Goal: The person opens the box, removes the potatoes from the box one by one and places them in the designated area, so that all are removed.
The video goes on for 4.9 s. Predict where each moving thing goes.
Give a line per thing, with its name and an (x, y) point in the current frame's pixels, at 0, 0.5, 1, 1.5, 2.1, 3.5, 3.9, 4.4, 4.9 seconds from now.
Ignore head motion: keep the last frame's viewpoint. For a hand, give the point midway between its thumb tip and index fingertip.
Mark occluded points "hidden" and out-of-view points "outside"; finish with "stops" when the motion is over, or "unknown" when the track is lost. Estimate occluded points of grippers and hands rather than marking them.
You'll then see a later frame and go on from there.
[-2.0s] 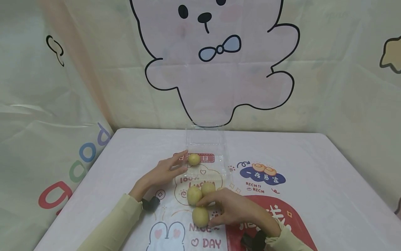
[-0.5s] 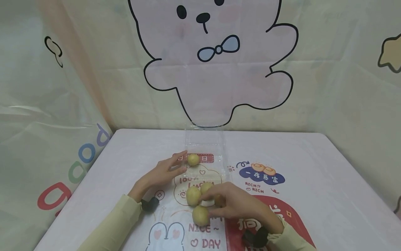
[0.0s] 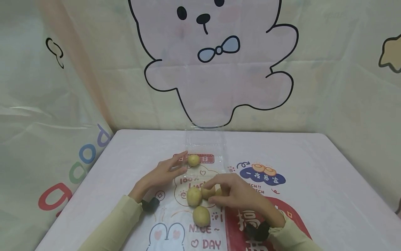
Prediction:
right hand: (207, 197) (211, 184) (212, 177) (212, 168) (213, 160) (201, 157) (200, 156) stops

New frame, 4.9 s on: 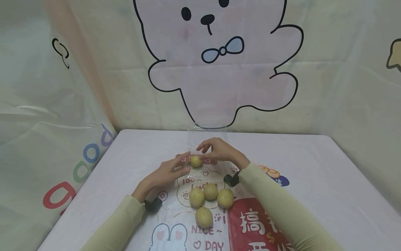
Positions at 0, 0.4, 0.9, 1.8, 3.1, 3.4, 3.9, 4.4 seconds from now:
right hand: (201, 155) (200, 156) (198, 159) (197, 163) (199, 166) (200, 165) (202, 164) (204, 164)

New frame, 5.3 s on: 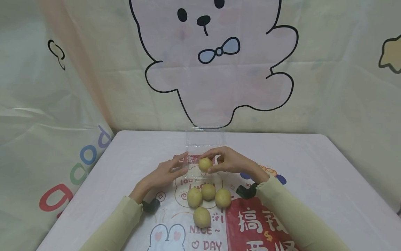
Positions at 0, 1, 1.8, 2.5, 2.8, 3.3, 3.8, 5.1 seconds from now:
small yellow potato: (206, 165) (214, 171) (218, 180) (221, 189) (221, 195) (220, 203) (220, 215) (221, 221)
right hand: (206, 167) (215, 174) (220, 182) (223, 191) (221, 196) (222, 205) (222, 217) (220, 223)

